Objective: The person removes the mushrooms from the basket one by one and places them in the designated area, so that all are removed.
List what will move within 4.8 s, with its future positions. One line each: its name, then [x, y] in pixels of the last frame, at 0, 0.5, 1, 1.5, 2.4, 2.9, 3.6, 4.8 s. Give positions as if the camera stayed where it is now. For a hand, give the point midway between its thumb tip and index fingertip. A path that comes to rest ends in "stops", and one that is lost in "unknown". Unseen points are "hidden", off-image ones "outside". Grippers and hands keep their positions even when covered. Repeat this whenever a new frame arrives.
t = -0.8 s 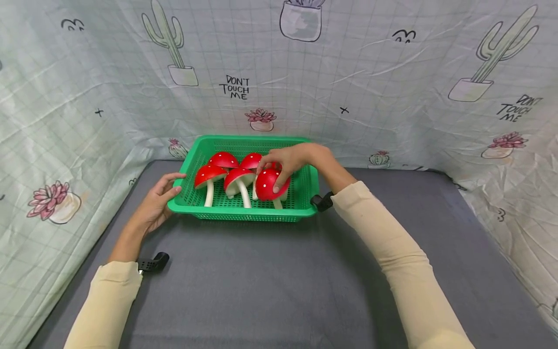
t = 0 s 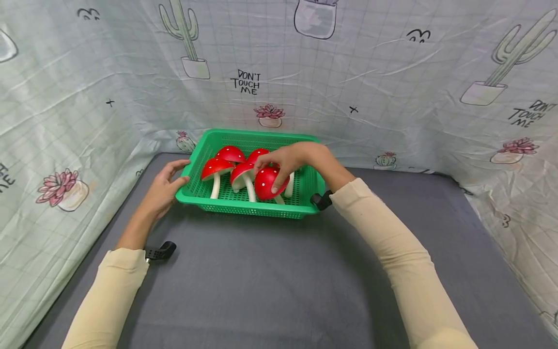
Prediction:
red-capped toy mushroom with white stem: [272, 185] [270, 187] [278, 183] [279, 184] [279, 182] [294, 164] [305, 157] [343, 152]
right hand: [262, 183] [261, 186] [269, 184] [268, 185] [269, 184] [285, 157] [295, 150] [340, 144]

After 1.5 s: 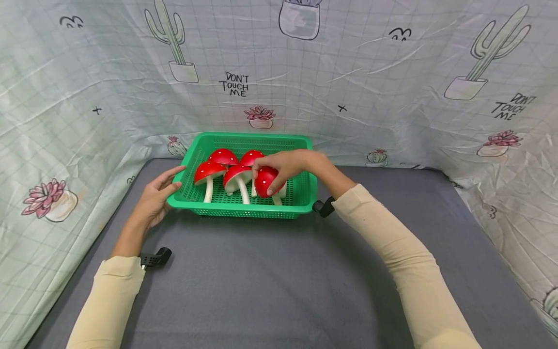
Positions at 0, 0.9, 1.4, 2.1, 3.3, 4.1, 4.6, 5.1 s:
red-capped toy mushroom with white stem: [270, 184] [270, 182] [284, 164] [295, 157] [332, 150] [339, 159] [340, 162] [340, 163]
right hand: [260, 186] [261, 184] [276, 158] [285, 150] [328, 143] [333, 150] [335, 154] [335, 155]

